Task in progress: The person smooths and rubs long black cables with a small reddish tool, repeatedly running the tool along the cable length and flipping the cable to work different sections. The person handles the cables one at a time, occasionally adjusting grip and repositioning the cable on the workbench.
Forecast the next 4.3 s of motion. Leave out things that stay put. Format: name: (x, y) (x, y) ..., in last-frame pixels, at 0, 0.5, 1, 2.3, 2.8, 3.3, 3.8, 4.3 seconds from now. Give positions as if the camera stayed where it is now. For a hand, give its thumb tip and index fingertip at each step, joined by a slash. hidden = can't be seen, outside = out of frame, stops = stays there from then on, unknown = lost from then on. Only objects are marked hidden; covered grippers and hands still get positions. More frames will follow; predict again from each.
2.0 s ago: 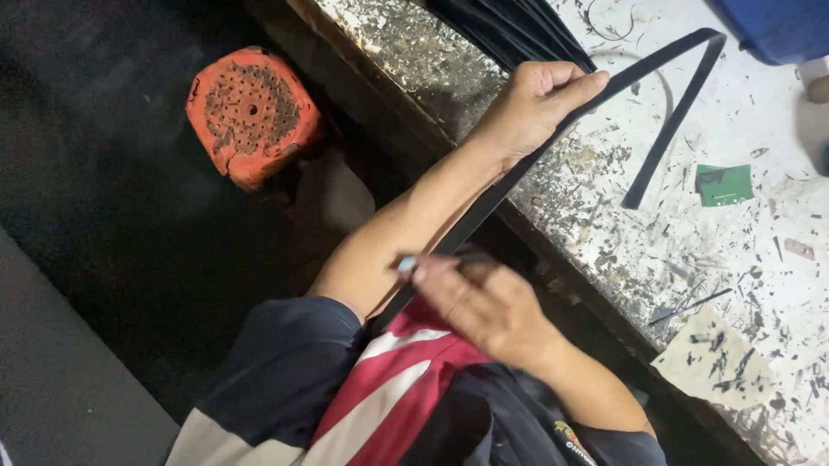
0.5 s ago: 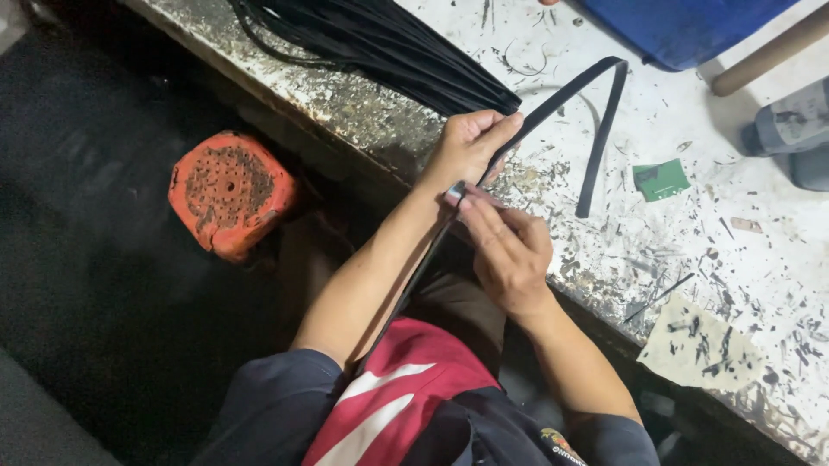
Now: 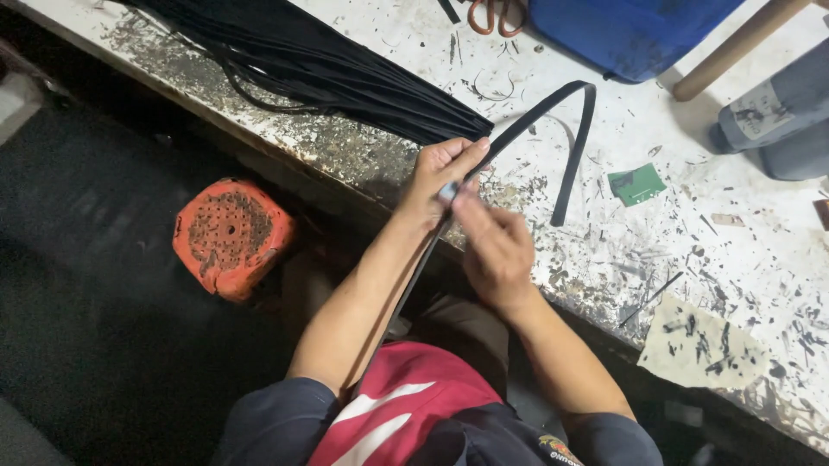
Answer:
long flat black strap: (499, 142) (493, 140) (494, 143) (494, 123) (511, 96) (514, 77) (524, 77) (534, 84)
small reddish sanding tool: (455, 192) (465, 192) (460, 199) (472, 181) (504, 170) (526, 110) (442, 191) (477, 161)
left hand: (489, 145)/(488, 165) (479, 139)/(476, 161) (486, 141)/(481, 162) (482, 123)/(472, 153) (455, 182)/(438, 208) (462, 163)/(460, 186) (467, 152)/(469, 170) (471, 156)/(476, 174)
right hand: (477, 224)/(450, 205) (476, 227)/(444, 210) (474, 228)/(451, 212) (453, 196)/(453, 212) (510, 118)/(514, 139) (524, 78)/(533, 103) (466, 209)/(445, 195) (501, 185)/(477, 166)

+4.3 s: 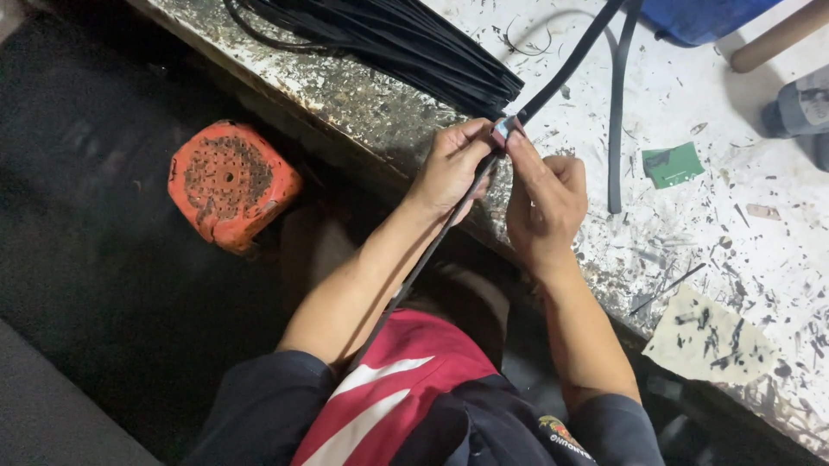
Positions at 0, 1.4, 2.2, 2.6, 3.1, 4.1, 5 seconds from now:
long flat black strap: (586, 44) (568, 70) (579, 58) (605, 62) (602, 55) (582, 51) (563, 56)
small reddish sanding tool: (509, 132) (394, 300) (407, 269) (488, 183) (484, 177) (500, 158) (535, 128)
left hand: (499, 124)/(503, 146) (516, 128)/(505, 159) (519, 126)/(517, 152) (524, 135)/(520, 155) (517, 130)/(512, 153) (516, 126)/(512, 148) (509, 111)/(509, 138)
right hand: (532, 162)/(508, 138) (411, 316)/(397, 313) (425, 298)/(408, 282) (509, 205)/(488, 188) (502, 199)/(480, 187) (502, 188)/(488, 172) (515, 140)/(516, 137)

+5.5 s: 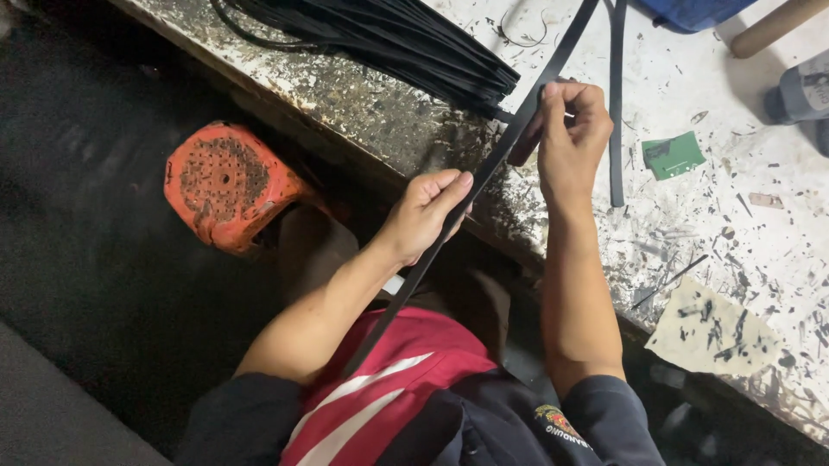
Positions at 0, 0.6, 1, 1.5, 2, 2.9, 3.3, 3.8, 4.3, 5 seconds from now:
long flat black strap: (580, 22) (551, 54) (545, 55) (532, 56) (531, 45) (533, 30) (538, 30) (518, 28) (538, 28) (529, 36)
small reddish sanding tool: (526, 140) (499, 169) (464, 184) (486, 173) (484, 169) (500, 155) (504, 168) (501, 179) (515, 145) (438, 201)
left hand: (469, 177)/(458, 210) (470, 175)/(469, 200) (454, 183)/(457, 201) (457, 184)/(456, 207) (456, 186)/(453, 211) (472, 161)/(474, 186) (481, 166)/(477, 187) (455, 193)/(462, 212) (451, 204)/(456, 226) (444, 197)/(449, 210)
right hand: (551, 82)/(548, 104) (505, 180)/(489, 156) (471, 198)/(458, 179) (492, 181)/(484, 158) (488, 177)/(478, 154) (487, 171)/(519, 129) (484, 162)/(504, 153) (484, 168)/(500, 165) (503, 139)/(522, 121) (450, 224)/(432, 206)

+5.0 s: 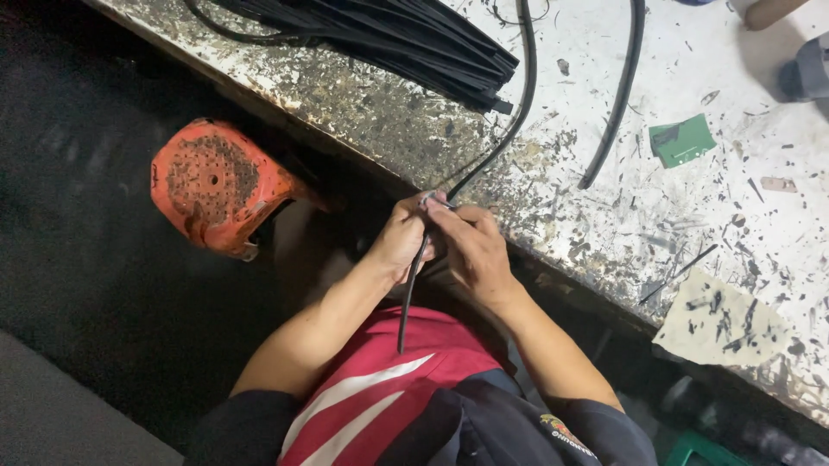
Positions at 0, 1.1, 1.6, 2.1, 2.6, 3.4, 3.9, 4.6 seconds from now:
long flat black strap: (526, 19) (511, 13) (511, 10) outside (508, 5) outside outside outside
small reddish sanding tool: (434, 205) (449, 185) (484, 155) (487, 143) (471, 180) (448, 197) (425, 229) (427, 228)
left hand: (440, 197)/(446, 211) (441, 195)/(443, 214) (452, 190)/(455, 210) (455, 201)/(457, 223) (452, 194)/(452, 213) (450, 195)/(444, 214) (451, 179)/(454, 199) (456, 155)/(458, 177)
right hand: (447, 228)/(428, 211) (455, 202)/(443, 182) (495, 169)/(487, 145) (486, 158)/(498, 129) (474, 186)/(467, 167) (470, 213)/(446, 195) (443, 250)/(405, 240) (459, 252)/(426, 238)

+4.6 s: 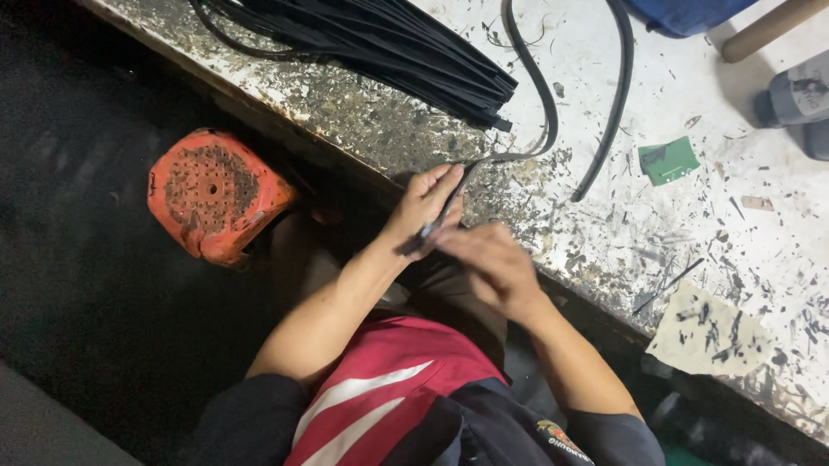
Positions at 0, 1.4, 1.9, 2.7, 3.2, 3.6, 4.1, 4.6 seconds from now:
long flat black strap: (506, 13) (505, 8) (506, 6) outside (502, 1) outside stops
small reddish sanding tool: (438, 237) (450, 195) (448, 182) (428, 212) (446, 195) (417, 245) (406, 246) (426, 223)
left hand: (462, 168)/(464, 190) (462, 146)/(468, 169) (448, 165)/(456, 173) (457, 153)/(472, 172) (463, 153)/(472, 171) (456, 148)/(467, 168) (452, 155)/(457, 182) (456, 154)/(463, 180)
right hand: (467, 260)/(437, 246) (454, 215)/(448, 205) (459, 204)/(459, 186) (430, 235)/(425, 227) (455, 219)/(444, 211) (432, 262)/(421, 257) (423, 267)/(405, 261) (439, 245)/(425, 238)

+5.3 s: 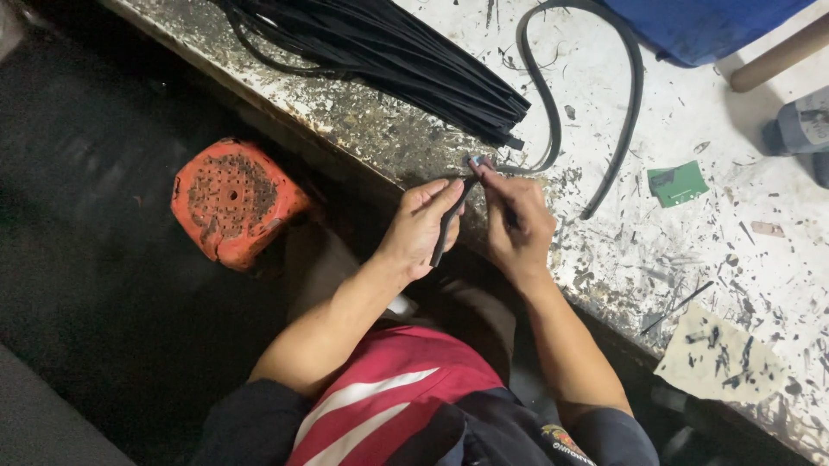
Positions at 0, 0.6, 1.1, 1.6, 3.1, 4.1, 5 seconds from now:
long flat black strap: (525, 21) (526, 20) (538, 48) (562, 153) (402, 200) (135, 223) (226, 177)
small reddish sanding tool: (484, 171) (573, 185) (568, 201) stops
left hand: (466, 178)/(463, 207) (438, 179)/(445, 206) (436, 213)/(440, 194) (349, 220)/(356, 201) (180, 291)/(221, 302) (43, 292)/(57, 281) (212, 230)/(190, 217)
right hand: (493, 191)/(486, 173) (552, 190)/(554, 181) (456, 208)/(454, 189) (525, 171)/(531, 160) (632, 55)/(664, 96) (217, 152)/(211, 153) (378, 182)/(375, 180)

